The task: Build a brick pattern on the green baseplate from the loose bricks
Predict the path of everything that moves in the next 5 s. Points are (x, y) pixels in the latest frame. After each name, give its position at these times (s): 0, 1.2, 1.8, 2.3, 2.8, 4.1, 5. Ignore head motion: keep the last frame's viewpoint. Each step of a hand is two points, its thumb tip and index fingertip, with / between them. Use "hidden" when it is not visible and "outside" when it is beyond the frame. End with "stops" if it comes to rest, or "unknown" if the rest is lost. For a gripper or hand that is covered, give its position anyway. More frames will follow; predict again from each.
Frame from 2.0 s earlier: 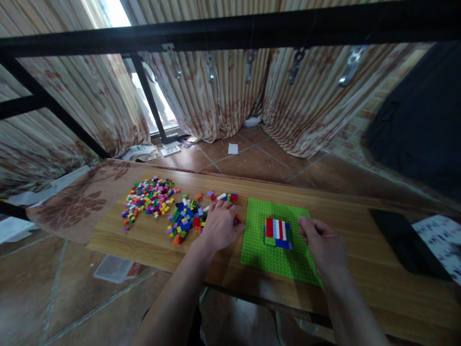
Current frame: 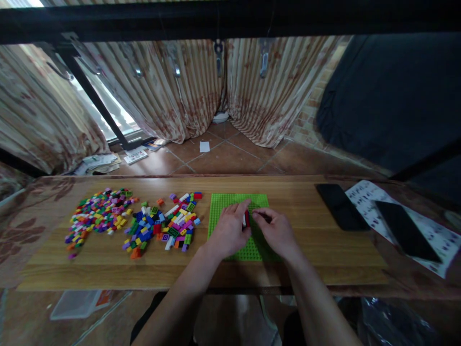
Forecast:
left hand: (247, 228)/(252, 201) (243, 229)/(248, 204) (216, 212)/(219, 200) (231, 220)/(227, 209) (221, 210)/(222, 203) (82, 219)/(73, 214) (165, 214)/(176, 208)
right hand: (254, 213)/(250, 214) (245, 219)/(246, 217) (262, 208)/(261, 207) (243, 220)/(246, 219) (251, 202)/(252, 204) (182, 225)/(186, 218) (183, 226)/(176, 226)

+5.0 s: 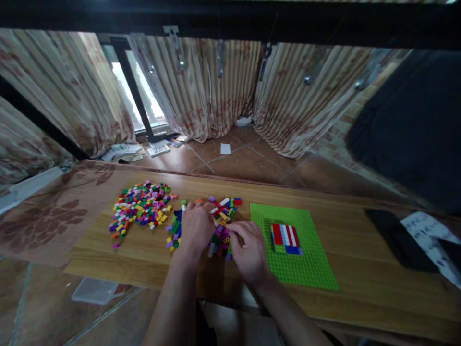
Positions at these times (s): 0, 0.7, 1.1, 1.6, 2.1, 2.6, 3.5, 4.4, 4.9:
long white brick: hidden hidden (237, 206) (284, 237) (300, 233) stops
left hand: (208, 215)/(216, 210) (211, 215)/(215, 212) (241, 212)/(239, 207) (296, 239)/(295, 232) (274, 228)/(270, 218) (275, 232)/(277, 227) (275, 232)/(279, 230) (279, 234)/(278, 234) (276, 228)/(274, 226)
right hand: (231, 231)/(224, 230) (242, 227)/(235, 226) (248, 229)/(248, 214) (280, 252)/(280, 226) (301, 244)/(296, 223) (298, 247)/(291, 224) (300, 247)/(297, 219) (296, 234)/(299, 237) (299, 235)/(302, 240)

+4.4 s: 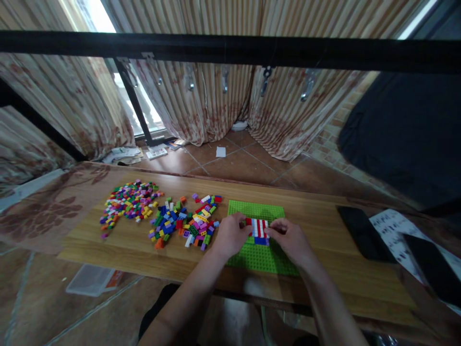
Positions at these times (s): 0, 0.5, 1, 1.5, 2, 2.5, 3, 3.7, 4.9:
small lime green brick: hidden (206, 240) (206, 240) (206, 240) (206, 240) (208, 243) (267, 241) stops
left hand: (250, 227)/(249, 228) (247, 222)/(247, 220) (172, 192)/(177, 194) (156, 200)/(158, 197) (163, 199)/(164, 196) (171, 196)/(171, 196) (243, 222)/(243, 214) (254, 235)/(255, 223) (258, 234)/(255, 218)
right hand: (264, 228)/(269, 230) (266, 228)/(271, 233) (271, 213)/(270, 221) (211, 246)/(203, 241) (209, 246)/(202, 241) (209, 247)/(207, 245) (271, 245)/(266, 243) (269, 244)/(264, 245) (266, 235)/(266, 236)

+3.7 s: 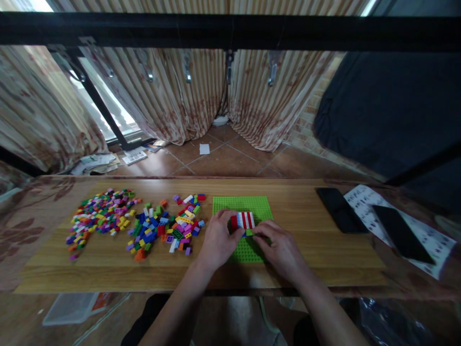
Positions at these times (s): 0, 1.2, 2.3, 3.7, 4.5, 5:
right hand: (255, 236)/(251, 237) (252, 228)/(252, 228) stops

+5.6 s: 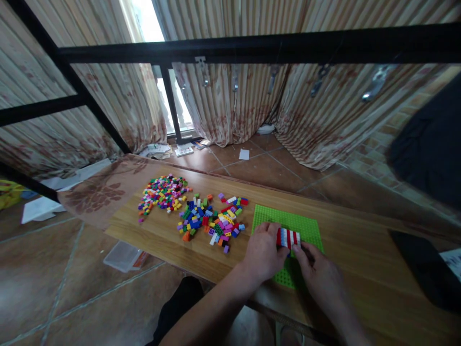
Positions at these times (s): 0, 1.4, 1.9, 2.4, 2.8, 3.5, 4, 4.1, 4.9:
left hand: (286, 249)/(284, 230) (184, 215)/(185, 218) (187, 219)/(189, 219) (189, 213)/(189, 209) (188, 212)/(191, 201) (192, 207)/(194, 204) (196, 195)/(195, 191) (213, 195)/(211, 191) (290, 241)/(288, 241)
right hand: (294, 247)/(295, 246) (316, 239)/(308, 247) (308, 238)/(304, 241) (313, 236)/(306, 239) (313, 238)/(307, 240) (308, 238)/(304, 238) (309, 237)/(304, 237) (310, 236)/(304, 236) (289, 250)/(282, 241)

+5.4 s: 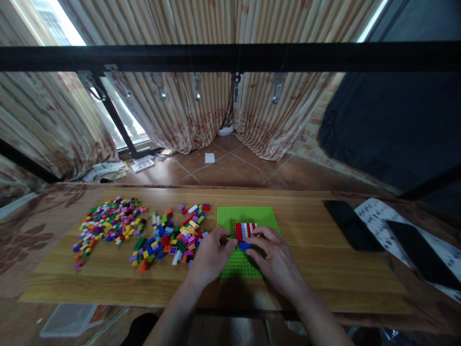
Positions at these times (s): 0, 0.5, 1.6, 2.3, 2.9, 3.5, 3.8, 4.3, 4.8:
left hand: (235, 241)/(233, 240) (238, 244)/(234, 237) (240, 243)/(235, 236) (232, 238)/(235, 233) (218, 275)/(221, 252) outside/(159, 315) (179, 341)/(186, 303) (220, 294)/(221, 267) (222, 293)/(222, 269)
right hand: (249, 249)/(243, 246) (254, 245)/(251, 237) (252, 238)/(254, 233) (268, 224)/(262, 230) (277, 234)/(268, 230) (276, 261)/(267, 244) (277, 261)/(267, 243) (276, 262)/(267, 244) (276, 263)/(268, 248)

